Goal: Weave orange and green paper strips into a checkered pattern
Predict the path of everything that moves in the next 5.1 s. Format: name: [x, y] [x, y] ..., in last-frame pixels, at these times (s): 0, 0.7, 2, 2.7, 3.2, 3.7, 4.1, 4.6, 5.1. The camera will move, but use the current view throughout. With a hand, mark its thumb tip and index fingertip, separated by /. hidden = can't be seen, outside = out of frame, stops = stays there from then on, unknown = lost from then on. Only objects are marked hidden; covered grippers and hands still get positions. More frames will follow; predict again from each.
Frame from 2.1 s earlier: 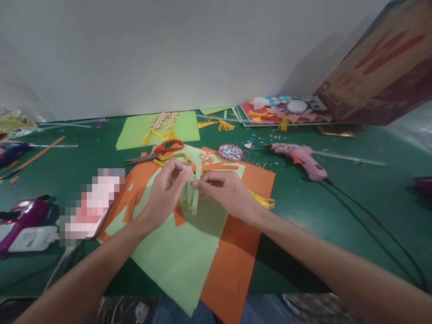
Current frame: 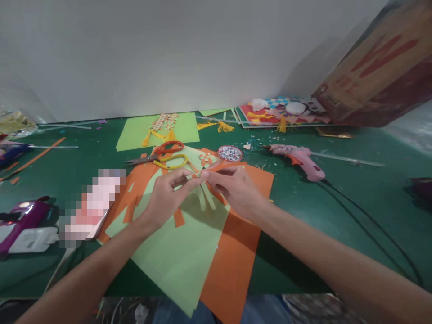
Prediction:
left hand: [205, 179]/[196, 187] [200, 184]/[193, 179] [196, 177]/[194, 177] [195, 176]/[196, 172] [199, 180]/[196, 177] [204, 189]/[198, 185] [199, 180]/[197, 181] [193, 179]/[195, 176] [194, 177]/[195, 175]
right hand: [200, 175]/[210, 183] [201, 175]/[211, 183] [194, 184]/[207, 185] [199, 177]/[213, 185] [200, 176]/[198, 176] [200, 178]/[204, 181] [200, 176]/[204, 181] [195, 184]/[213, 188] [194, 184]/[209, 189]

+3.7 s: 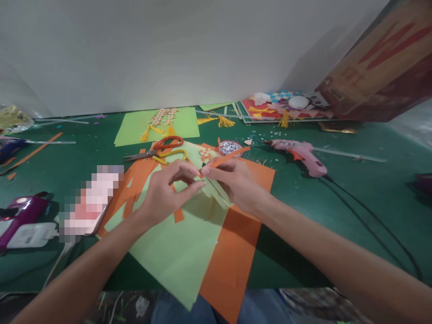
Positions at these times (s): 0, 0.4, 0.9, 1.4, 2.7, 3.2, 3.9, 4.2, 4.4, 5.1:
left hand: [204, 184]/[197, 180] [198, 175]/[196, 175] [192, 174]/[194, 171] [193, 172]/[194, 170] [194, 172]/[198, 170] [193, 171]/[197, 171] [194, 172]/[198, 173] [195, 174]/[198, 173] [193, 170]/[200, 169] [199, 167]/[201, 194]
right hand: [199, 173]/[203, 176] [199, 171]/[203, 176] [194, 179]/[213, 183] [193, 179]/[208, 184] [192, 178]/[211, 186] [199, 170]/[208, 182] [196, 174]/[207, 179] [198, 175]/[207, 175] [200, 173]/[208, 175] [209, 175]/[216, 190]

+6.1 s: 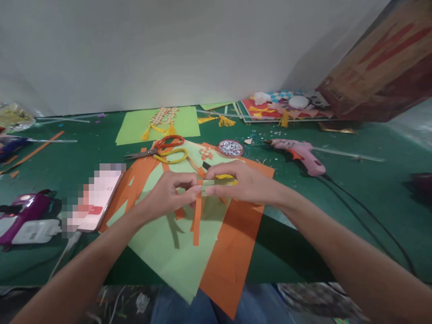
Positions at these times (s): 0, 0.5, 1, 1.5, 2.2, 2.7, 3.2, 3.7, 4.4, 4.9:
woven green and orange paper strips: [202, 187] [203, 184] [174, 152] [173, 153] [199, 186] [201, 192] [203, 194] [203, 197] [206, 199] [207, 200]
folded orange paper strip: [205, 202] [205, 202] [205, 202] [202, 179] [233, 154] [226, 179] [227, 184] [225, 194] [223, 204] [217, 201]
left hand: [201, 187]/[188, 200] [201, 181]/[185, 194] [168, 146]/[170, 165] [171, 145]/[172, 166] [199, 178]/[184, 196] [202, 186]/[180, 198] [205, 188]/[182, 202] [208, 192]/[187, 208] stops
right hand: [201, 191]/[207, 191] [200, 192]/[216, 200] [225, 142]/[218, 152] [205, 182]/[204, 187] [231, 142]/[235, 147] [226, 170]/[233, 178] [227, 175]/[231, 184] [219, 196]/[226, 199] [221, 202]/[227, 203] [216, 192]/[220, 197]

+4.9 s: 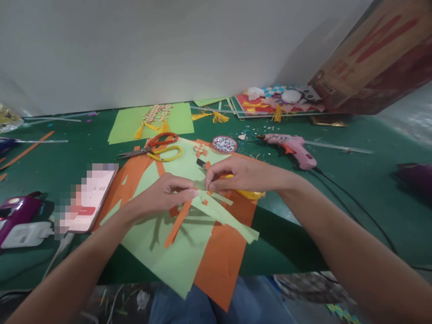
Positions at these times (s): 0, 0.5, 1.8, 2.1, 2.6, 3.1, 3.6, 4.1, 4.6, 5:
folded orange paper strip: [207, 198] [209, 203] [218, 194] [219, 197] [217, 207] [219, 208] [217, 207] [219, 209] [217, 209] [216, 212]
right hand: [207, 189]/[212, 194] [209, 196]/[211, 199] [220, 183]/[217, 190] [220, 187]/[217, 194] [222, 194]/[216, 194] [223, 198]/[218, 195] [223, 193]/[219, 200] [223, 194]/[220, 202] [223, 197]/[219, 202] [220, 203]/[217, 204]

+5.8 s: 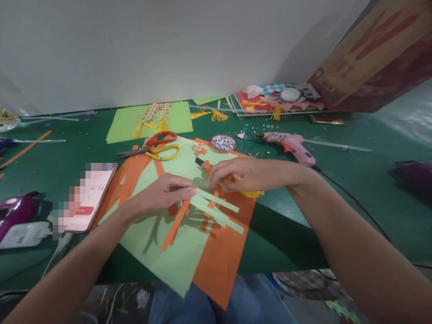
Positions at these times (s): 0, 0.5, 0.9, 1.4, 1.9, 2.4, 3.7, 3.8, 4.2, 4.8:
woven green and orange paper strips: [198, 196] [198, 196] [197, 195] [197, 195] [195, 192] [195, 191] [192, 187] [192, 187] [191, 184] [191, 180]
folded orange paper strip: [211, 205] [208, 200] [203, 199] [201, 197] [201, 188] [199, 188] [193, 188] stops
left hand: [199, 189]/[180, 206] [200, 189]/[182, 208] [199, 188]/[176, 202] [198, 188]/[173, 195] [195, 184]/[173, 198] [195, 183]/[170, 193] [192, 179]/[175, 190] unknown
right hand: [220, 191]/[211, 196] [215, 193]/[208, 197] [214, 189]/[207, 197] [214, 185]/[187, 173] [209, 170]/[196, 172] [209, 175]/[191, 171] [199, 175]/[186, 160] [198, 174]/[185, 148] [197, 167]/[190, 166] [194, 167]/[188, 172]

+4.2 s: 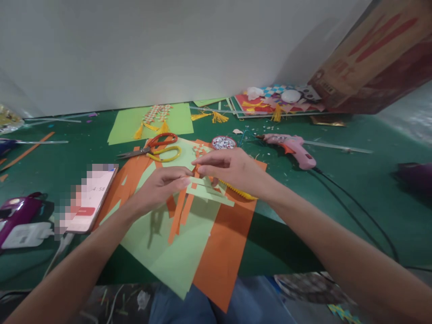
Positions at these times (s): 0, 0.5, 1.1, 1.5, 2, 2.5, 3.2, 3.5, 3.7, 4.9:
woven green and orange paper strips: [192, 185] [192, 182] [191, 178] [190, 175] [196, 160] [188, 164] [190, 167] [190, 168] [192, 170] [182, 157]
folded orange paper strip: [193, 187] [194, 190] [194, 191] [193, 189] [190, 166] [182, 155] [188, 157] [189, 158] [191, 162] [192, 162]
left hand: [191, 178]/[181, 192] [190, 175]/[175, 190] [188, 173]/[177, 190] [185, 171]/[173, 188] [173, 152]/[176, 179] [191, 166]/[192, 174] [192, 181]/[194, 187] [190, 182]/[191, 186] [190, 185]/[193, 189] [182, 158]/[178, 168]
right hand: [197, 169]/[191, 168] [195, 169]/[188, 174] [194, 168]/[189, 178] [194, 178]/[185, 169] [208, 165]/[187, 157] [209, 169]/[182, 165] [194, 167]/[193, 165] [191, 171]/[196, 164] [191, 170]/[199, 171] [194, 169]/[203, 178]

